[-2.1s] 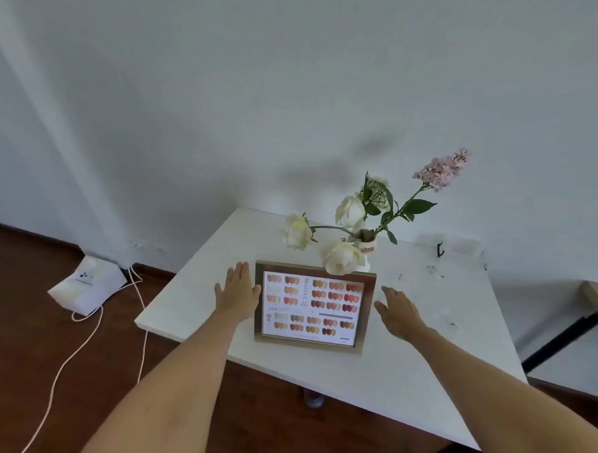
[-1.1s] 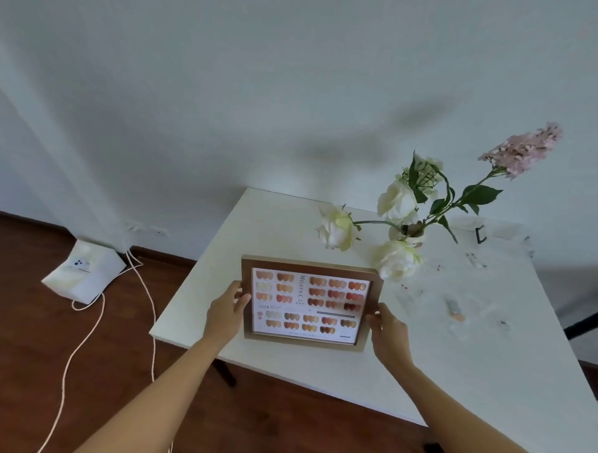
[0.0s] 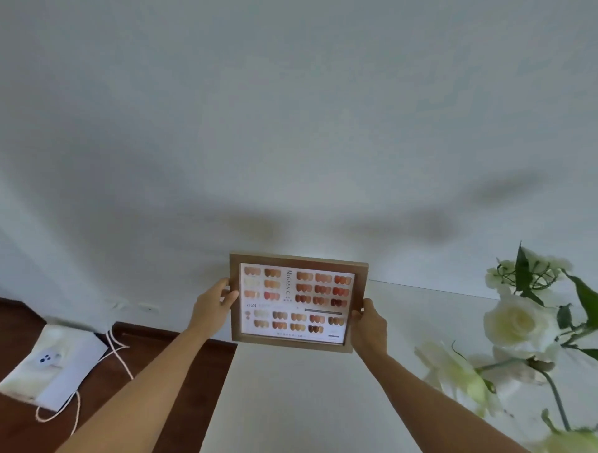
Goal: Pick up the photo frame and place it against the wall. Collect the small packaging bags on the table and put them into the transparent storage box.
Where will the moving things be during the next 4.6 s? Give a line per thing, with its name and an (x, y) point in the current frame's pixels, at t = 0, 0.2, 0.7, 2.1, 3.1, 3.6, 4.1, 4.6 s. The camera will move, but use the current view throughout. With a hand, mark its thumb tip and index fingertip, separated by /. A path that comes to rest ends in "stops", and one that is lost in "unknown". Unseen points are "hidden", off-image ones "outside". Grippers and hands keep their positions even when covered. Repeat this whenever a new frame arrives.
wooden photo frame with nail color chart: (296, 303) (308, 278) (317, 260) (327, 259) stops
small clear bag with red beads: (576, 380) (576, 380) (576, 380) (576, 380) (576, 380) (576, 380) (576, 380) outside
left hand: (237, 291)/(237, 286) (255, 266)/(255, 263) (270, 250)/(269, 249) (288, 327)/(282, 303) outside outside/(595, 432) outside outside
right hand: (356, 309)/(353, 306) (365, 286)/(362, 284) (369, 266)/(366, 267) (366, 361)/(378, 345) outside outside outside outside

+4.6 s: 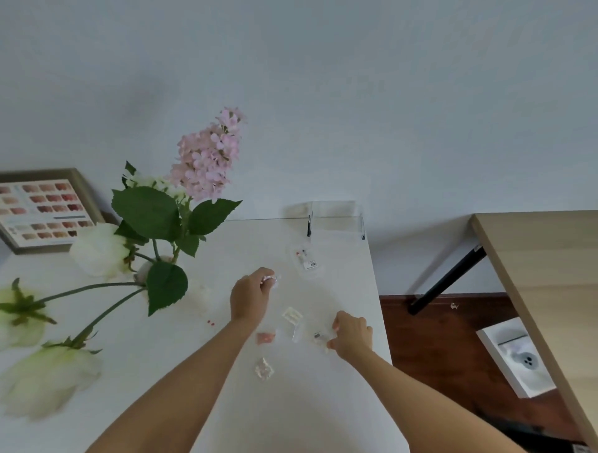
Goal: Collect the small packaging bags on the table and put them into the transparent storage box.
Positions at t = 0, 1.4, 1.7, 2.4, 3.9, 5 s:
small clear bag with dark charm: (320, 336) (333, 221) (337, 224) hidden hidden hidden
small clear bag with red beads: (270, 280) (277, 227) (265, 279) (271, 279) (310, 225) hidden
small clear bag with white label: (305, 260) (305, 260) (305, 260) (334, 282) (331, 231) (331, 231)
left hand: (271, 278)/(273, 276) (281, 224)/(279, 218) (267, 272)/(260, 254) (255, 283)/(260, 279) (307, 234)/(304, 225) (223, 358)/(208, 335)
right hand: (332, 340)/(335, 328) (340, 210)/(339, 204) (312, 272)/(311, 257) (340, 300)/(341, 289) (352, 214)/(344, 208) (291, 317)/(290, 304)

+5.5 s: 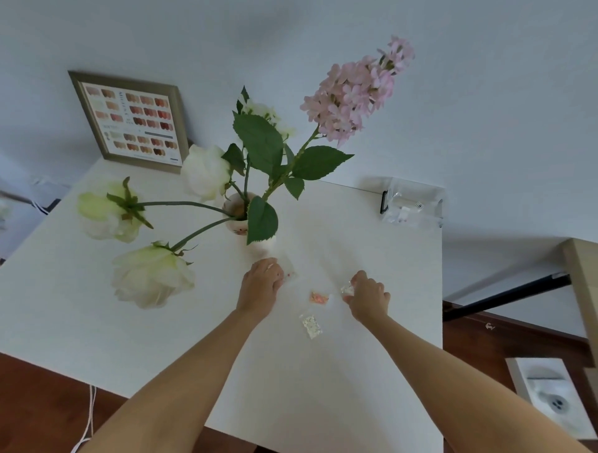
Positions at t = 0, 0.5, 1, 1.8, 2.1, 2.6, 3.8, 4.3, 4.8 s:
small clear bag with cream pieces: (348, 290) (329, 289) (325, 297) hidden hidden hidden hidden hidden hidden
small clear bag with white beads: (311, 326) (311, 326) (311, 326) (320, 318) (386, 271) (448, 207) hidden hidden hidden
small clear bag with red beads: (275, 266) (283, 280) (281, 290) (281, 292) (310, 264) (389, 190) hidden hidden hidden
small clear bag with tiny charms: (288, 271) (285, 281) (281, 293) (283, 298) (316, 272) (400, 191) hidden hidden hidden
left hand: (278, 275)/(279, 275) (284, 289)/(279, 276) (281, 297)/(267, 276) (269, 281)/(271, 285) (304, 260)/(306, 265) (393, 190)/(392, 190) (398, 195)/(382, 176) (301, 266)/(294, 256) (235, 250)/(225, 236)
right hand: (350, 292)/(356, 283) (324, 293)/(328, 285) (325, 297)/(326, 294) (323, 318)/(322, 320) (384, 280)/(391, 276) (443, 212)/(451, 211) (437, 214)/(474, 198) (395, 267)/(426, 242) (295, 266)/(310, 239)

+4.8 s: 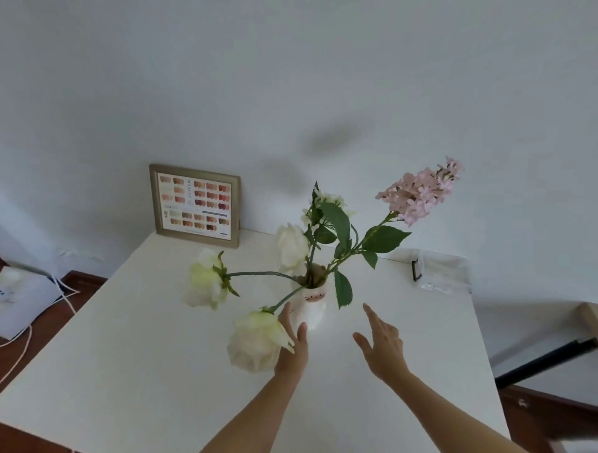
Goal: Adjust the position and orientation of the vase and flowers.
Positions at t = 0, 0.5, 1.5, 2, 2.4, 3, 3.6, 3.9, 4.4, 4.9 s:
white vase with roses and pink lilac: (311, 285) (311, 286) (324, 252) (323, 247) (323, 247) (325, 245) (328, 241) (325, 239) (326, 238) (332, 238)
left hand: (308, 316)/(289, 303) (308, 300)/(298, 299) (316, 275)/(314, 259) (306, 278)/(295, 260) (271, 291)/(255, 274) (302, 235)/(295, 233) (293, 265)/(292, 262) (279, 236)/(283, 227) (297, 217)/(298, 213) (309, 223)/(302, 214)
right hand: (355, 332)/(366, 305) (318, 309)/(324, 292) (326, 279)/(328, 282) (343, 274)/(353, 264) (406, 244)/(414, 231) (373, 200)/(373, 207) (360, 195)/(362, 205) (354, 196)/(355, 207) (352, 207)/(351, 218) (351, 217)/(351, 226)

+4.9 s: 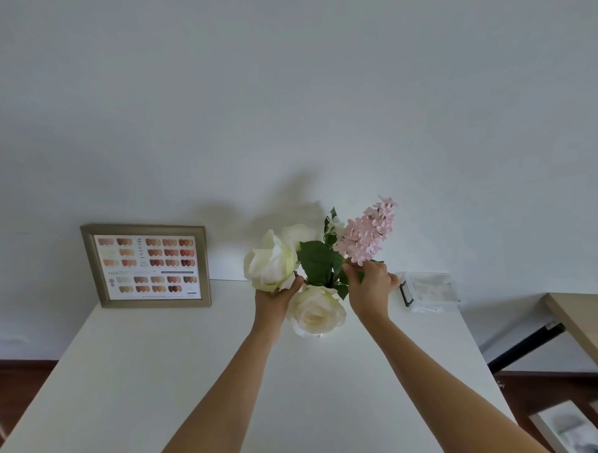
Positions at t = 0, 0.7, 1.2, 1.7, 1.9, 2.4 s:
white vase with roses and pink lilac: (322, 282) (325, 282) (322, 293) (314, 292) (311, 286) (312, 285)
left hand: (302, 278)/(291, 268) (312, 287)/(303, 283) (310, 327)/(305, 323) (308, 303)/(298, 296) (308, 293)/(305, 288) (301, 300)/(297, 298)
right hand: (347, 263)/(347, 272) (344, 265)/(346, 274) (346, 321)/(343, 298) (318, 303)/(322, 303) (317, 295)/(320, 295) (320, 298)/(329, 291)

